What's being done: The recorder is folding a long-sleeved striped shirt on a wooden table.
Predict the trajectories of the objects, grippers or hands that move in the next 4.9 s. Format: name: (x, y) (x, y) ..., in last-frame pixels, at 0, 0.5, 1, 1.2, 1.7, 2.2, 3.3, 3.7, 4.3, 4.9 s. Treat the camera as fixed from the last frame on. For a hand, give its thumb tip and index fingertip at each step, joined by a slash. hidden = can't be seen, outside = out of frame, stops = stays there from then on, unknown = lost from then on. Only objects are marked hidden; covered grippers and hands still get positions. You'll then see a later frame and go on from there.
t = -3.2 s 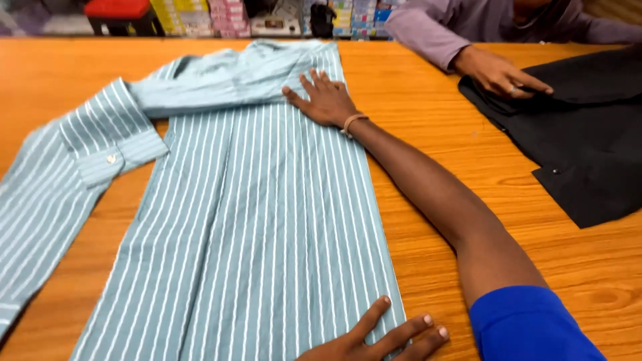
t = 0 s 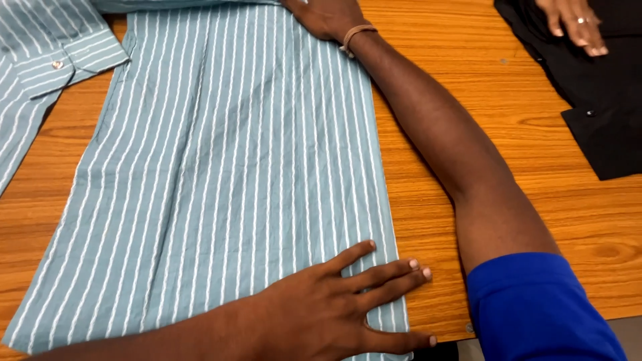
light blue striped long-sleeved shirt: (233, 130) (233, 130) (233, 130) (233, 130) (202, 120) (210, 121) (228, 118) (233, 113) (227, 108) (217, 114)
left hand: outside/(432, 337) (384, 326)/(409, 252) (347, 276)/(383, 218) (162, 44)/(135, 0) (87, 44)/(53, 30) (102, 56)/(36, 32) outside (302, 135)/(312, 135) (317, 209)/(298, 191) (340, 305)/(322, 293)

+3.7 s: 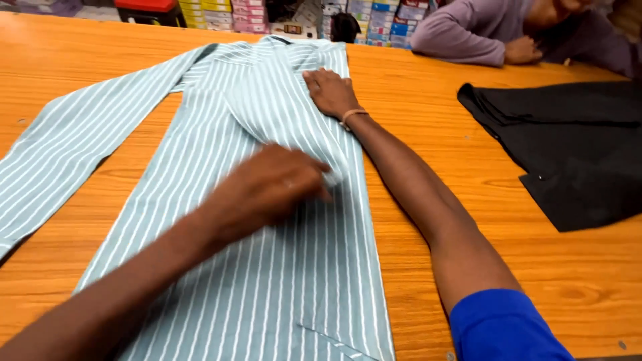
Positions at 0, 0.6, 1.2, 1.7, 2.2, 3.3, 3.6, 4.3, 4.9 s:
light blue striped long-sleeved shirt: (256, 175) (251, 173) (244, 176) (244, 175) (255, 166) (252, 160) stops
left hand: (305, 184)/(312, 184) (316, 245)/(301, 231) (328, 309)/(315, 304) (347, 309)/(359, 271) (348, 286)/(364, 235) (353, 315)/(386, 284) (366, 317)/(389, 285) (371, 330)/(388, 321) (358, 316)/(385, 285)
right hand: (305, 77)/(308, 76) (323, 70)/(320, 64) (329, 67)/(343, 55) (318, 70)/(325, 65) (319, 73)/(325, 69) (291, 79)/(304, 60) (292, 78)/(304, 59) (292, 79)/(304, 60) (296, 83)/(309, 63)

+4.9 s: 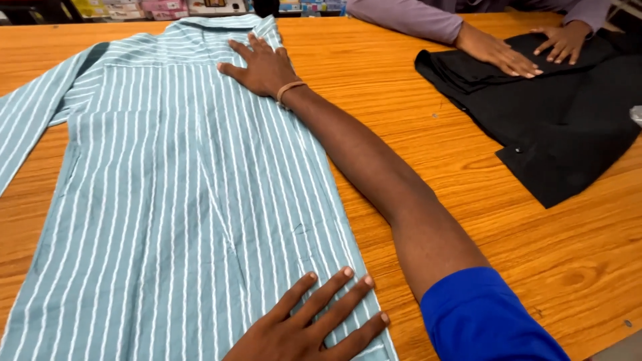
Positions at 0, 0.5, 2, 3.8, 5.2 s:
left hand: (360, 360)/(385, 314) outside/(382, 312) outside/(385, 315) outside/(388, 312) outside/(408, 323)

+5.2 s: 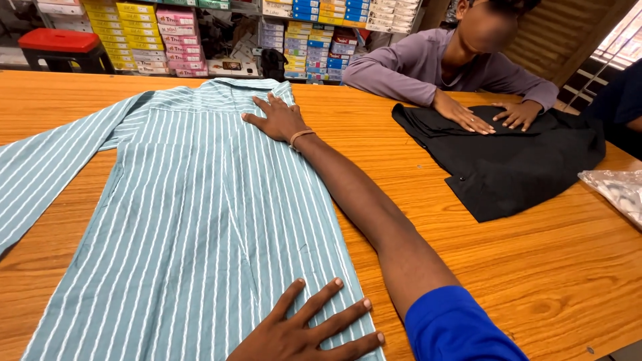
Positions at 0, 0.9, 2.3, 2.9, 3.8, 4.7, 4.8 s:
left hand: outside/(378, 333) outside/(382, 338) outside/(383, 354) outside/(360, 312) outside/(376, 348) (350, 357)/(357, 292) (348, 328)/(348, 277)

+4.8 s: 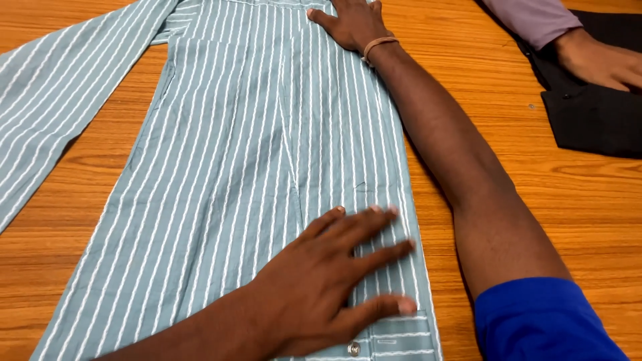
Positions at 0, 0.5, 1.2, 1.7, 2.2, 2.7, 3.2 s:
left hand: (404, 310)/(407, 239) (386, 293)/(385, 218) (388, 327)/(431, 286) (381, 337)/(416, 283) (385, 311)/(419, 281) (385, 325)/(427, 282) outside/(442, 288)
right hand: (310, 16)/outside (313, 14)/outside (310, 2)/outside (286, 147)/(298, 91) (285, 21)/outside outside (294, 156)/(304, 98)

